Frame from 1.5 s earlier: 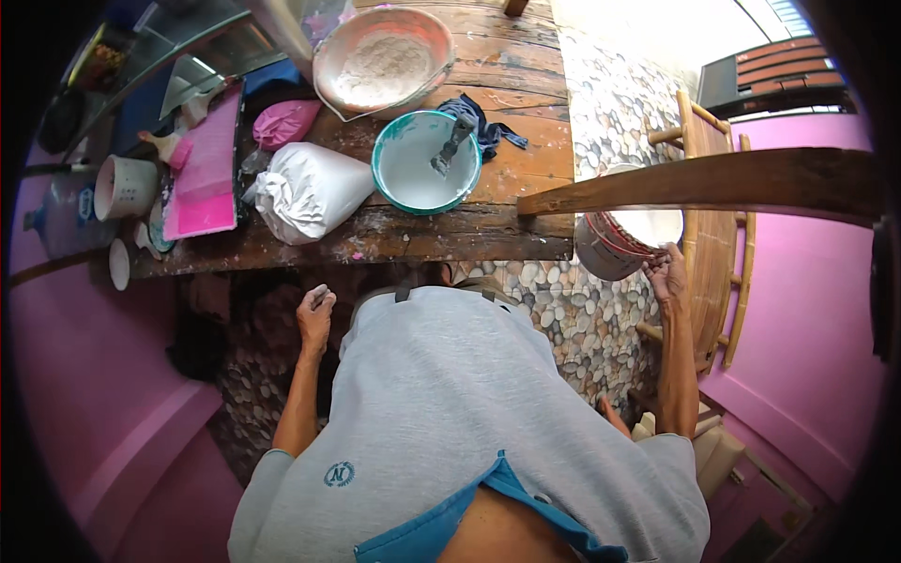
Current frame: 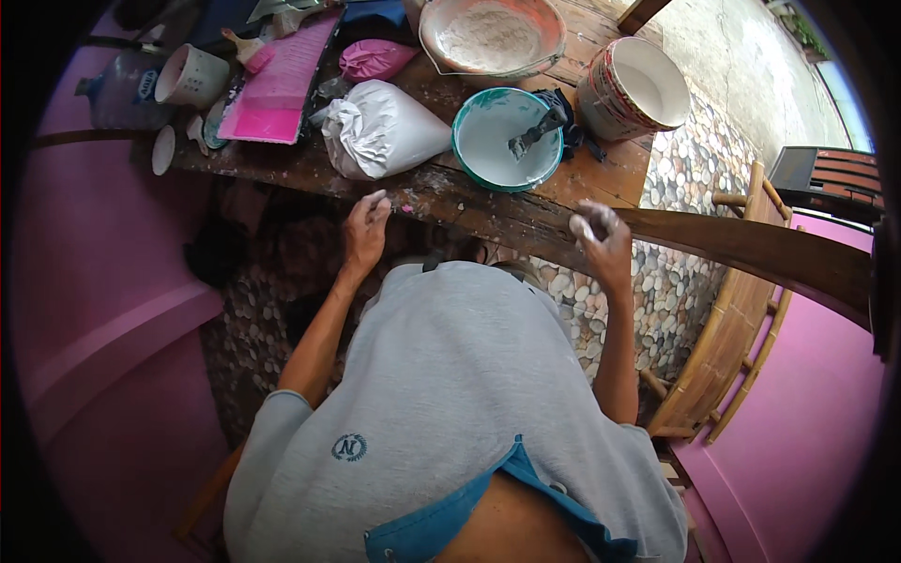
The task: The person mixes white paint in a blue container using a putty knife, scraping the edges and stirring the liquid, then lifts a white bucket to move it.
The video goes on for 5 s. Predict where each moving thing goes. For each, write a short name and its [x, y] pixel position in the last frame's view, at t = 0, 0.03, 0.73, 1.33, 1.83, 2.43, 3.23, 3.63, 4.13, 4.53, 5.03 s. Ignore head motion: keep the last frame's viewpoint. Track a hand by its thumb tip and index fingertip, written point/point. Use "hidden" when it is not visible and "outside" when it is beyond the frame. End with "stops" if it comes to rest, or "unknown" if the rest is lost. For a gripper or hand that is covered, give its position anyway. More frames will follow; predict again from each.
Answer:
blue-green paint container: [507, 139] [507, 139] [501, 142] [530, 155] [545, 176] [551, 182] [555, 186] stops
putty knife: [536, 134] [536, 134] [522, 135] [545, 177] [542, 187] [563, 215] [547, 228] [569, 196] [533, 185] [554, 166] [562, 164]
left hand: [380, 211]/[374, 201] [393, 194]/[389, 184] [476, 98]/[484, 118] [508, 116]/[506, 115] [530, 131]/[526, 123] [540, 137]/[536, 130] [546, 145]/[542, 136] [541, 142]/[542, 136] [534, 130]/[536, 128] [537, 131]/[538, 126] [543, 133]/[544, 128]
right hand: [578, 240]/[585, 231] [578, 202]/[591, 190] [540, 131]/[540, 125] [557, 181]/[556, 176] [551, 190]/[554, 183] [578, 232]/[583, 225] [552, 242]/[559, 238] [572, 208]/[575, 203] [541, 194]/[544, 189] [556, 172]/[563, 164] [555, 173]/[558, 166]

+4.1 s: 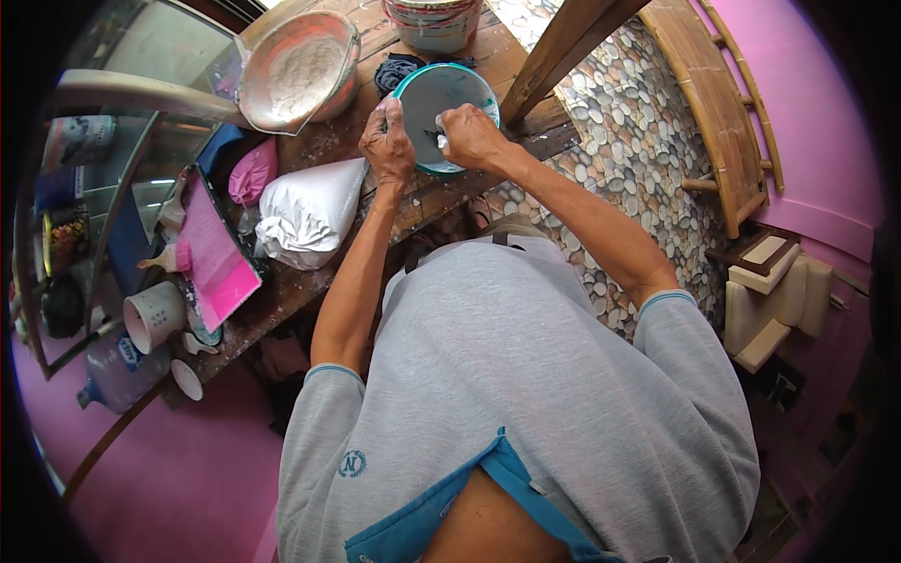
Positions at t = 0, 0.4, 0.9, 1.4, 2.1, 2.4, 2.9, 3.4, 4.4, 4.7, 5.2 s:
blue-green paint container: [445, 118] [444, 118] [450, 117] [444, 117] [427, 116] [414, 118] [406, 119] [407, 122] [406, 117] [408, 117] [426, 129]
putty knife: [438, 137] [435, 108] [437, 101] [448, 129] [428, 127] [400, 104] [385, 127] [418, 136] [404, 123] [410, 122] [436, 124]
left hand: [392, 102]/[395, 99] [394, 100]/[395, 96] [399, 97]/[399, 92] [392, 99]/[392, 96] [369, 106]/[374, 105] [356, 119]/[367, 119] [350, 127]/[357, 129] [353, 129]/[364, 136] [352, 127]/[367, 134] [353, 127]/[369, 133] [397, 160]/[394, 159]
right hand: [451, 136]/[451, 131] [444, 110]/[443, 100] [442, 111]/[439, 105] [456, 133]/[454, 128] [438, 128]/[437, 121] [409, 116]/[411, 114] [394, 132]/[398, 132] [419, 130]/[417, 121] [412, 121]/[410, 118] [414, 123]/[413, 118] [444, 116]/[444, 111]

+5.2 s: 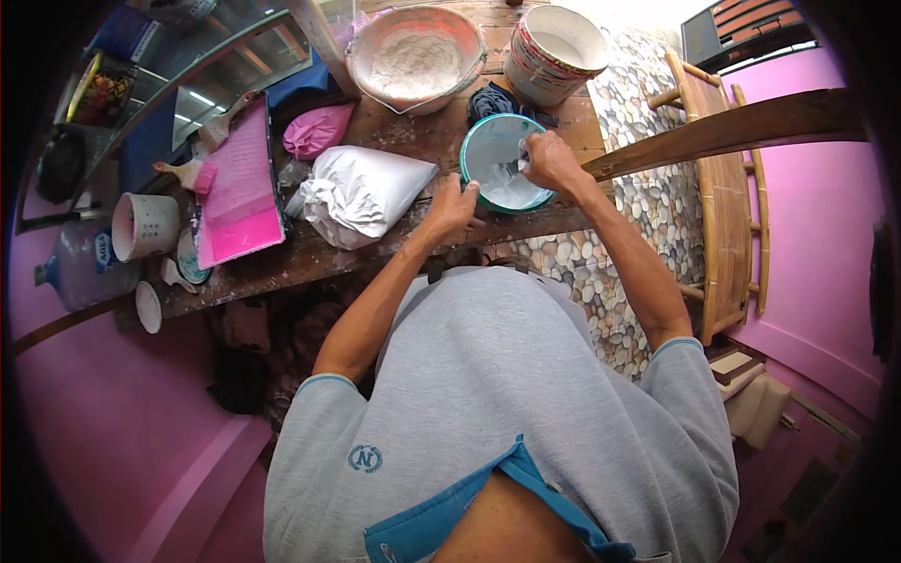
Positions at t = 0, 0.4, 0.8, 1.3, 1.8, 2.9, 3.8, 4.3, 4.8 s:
putty knife: [518, 163] [510, 174] [520, 159] [505, 175] [505, 174] [503, 172] [513, 173] [513, 190] [509, 184]
left hand: [475, 179]/[465, 177] [474, 168]/[465, 154] [474, 181]/[457, 166] [485, 180]/[467, 162] [482, 178]/[474, 161] [477, 180]/[465, 168] [484, 195]/[483, 181] [490, 203]/[458, 164] [496, 205]/[461, 164]
right hand: [530, 160]/[529, 155] [517, 172]/[521, 166] [529, 160]/[529, 154] [515, 175]/[513, 169] [512, 175]/[516, 171] [515, 169]/[514, 164] [525, 172]/[521, 169] [522, 190]/[524, 184] [520, 187]/[519, 178]

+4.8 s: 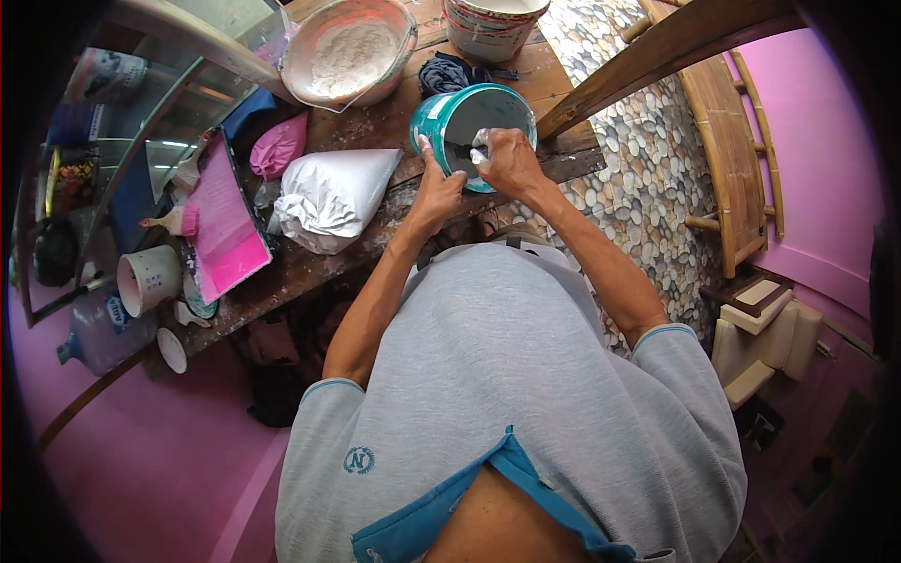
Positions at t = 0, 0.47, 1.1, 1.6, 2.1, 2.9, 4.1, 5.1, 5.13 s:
putty knife: [472, 152] [485, 136] [492, 160] [483, 149] [483, 135] [465, 133] [481, 152] [505, 136] [502, 136]
left hand: [463, 176]/[420, 143] [456, 173]/[423, 132] [460, 169]/[427, 131] [453, 163]/[433, 119] [448, 155]/[436, 110] [449, 146]/[461, 124] [453, 149]/[459, 120] [456, 146]/[455, 105] [456, 145]/[456, 105]
right hand: [483, 152]/[481, 143] [493, 146]/[494, 140] [504, 161]/[504, 160] [499, 152]/[501, 150] [499, 144]/[500, 139] [472, 144]/[476, 143] [486, 162]/[490, 160] [503, 155]/[504, 154] [502, 153]/[503, 152]

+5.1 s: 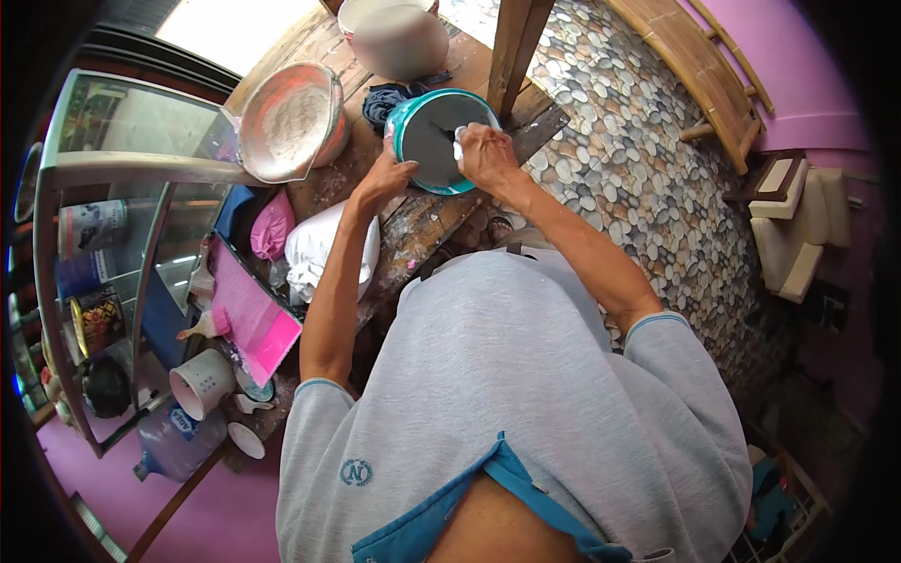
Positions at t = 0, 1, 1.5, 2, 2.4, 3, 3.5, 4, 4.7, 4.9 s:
putty knife: [452, 137] [460, 147] [443, 151] [458, 148] [439, 172] [463, 142] [440, 160] [450, 145] [457, 127] [426, 132]
left hand: [416, 163]/[402, 128] [418, 168]/[386, 137] [421, 170]/[401, 135] [419, 165]/[400, 127] [411, 169]/[408, 142] [418, 166]/[406, 136] [416, 165]/[396, 131] [420, 164]/[403, 130] [417, 162]/[409, 132] [413, 158]/[395, 126]
right hand: [460, 152]/[461, 150] [476, 153]/[475, 148] [450, 151]/[457, 153] [466, 153]/[468, 150] [455, 180]/[452, 177] [471, 157]/[469, 144] [453, 165]/[456, 159] [462, 155]/[462, 150] [465, 132]/[465, 130] [432, 143]/[435, 141]

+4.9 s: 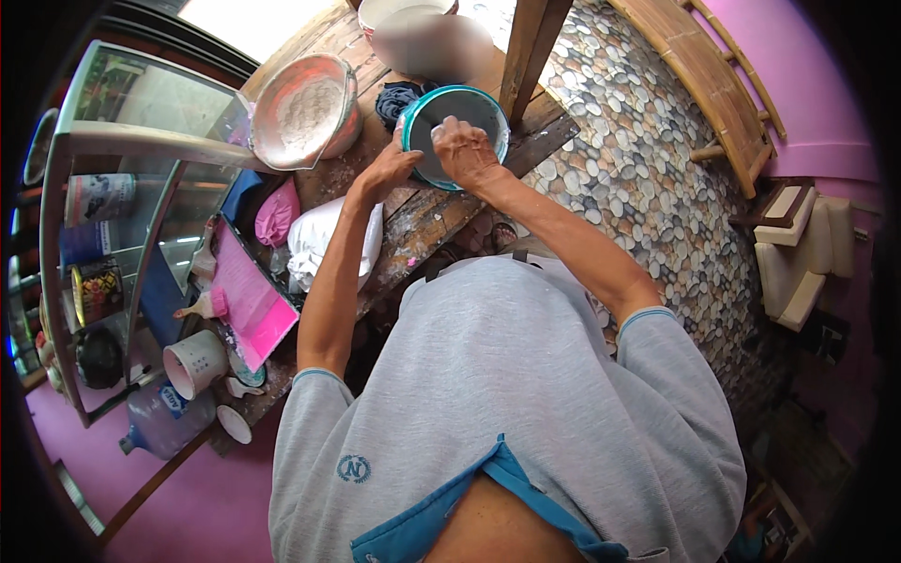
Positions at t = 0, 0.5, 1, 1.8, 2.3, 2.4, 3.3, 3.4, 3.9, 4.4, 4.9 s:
putty knife: [438, 131] [435, 133] [463, 132] [455, 144] [441, 132] [433, 154] [469, 143] [466, 156] [447, 156] [458, 136] [473, 143]
left hand: [422, 156]/[407, 122] [413, 153]/[417, 132] [411, 153]/[414, 134] [420, 156]/[418, 130] [417, 155]/[417, 130] [414, 158]/[417, 132] [419, 153]/[423, 131] [419, 155]/[423, 133] [417, 157]/[410, 120] [422, 159]/[418, 127] [423, 157]/[412, 120]
right hand: [442, 142]/[445, 140] [443, 142]/[449, 141] [470, 149]/[476, 147] [463, 153]/[466, 150] [445, 144]/[451, 145] [441, 163]/[445, 163] [473, 152]/[477, 151] [473, 159]/[478, 155] [459, 157]/[463, 153] [467, 147]/[466, 140] [478, 148]/[482, 145]

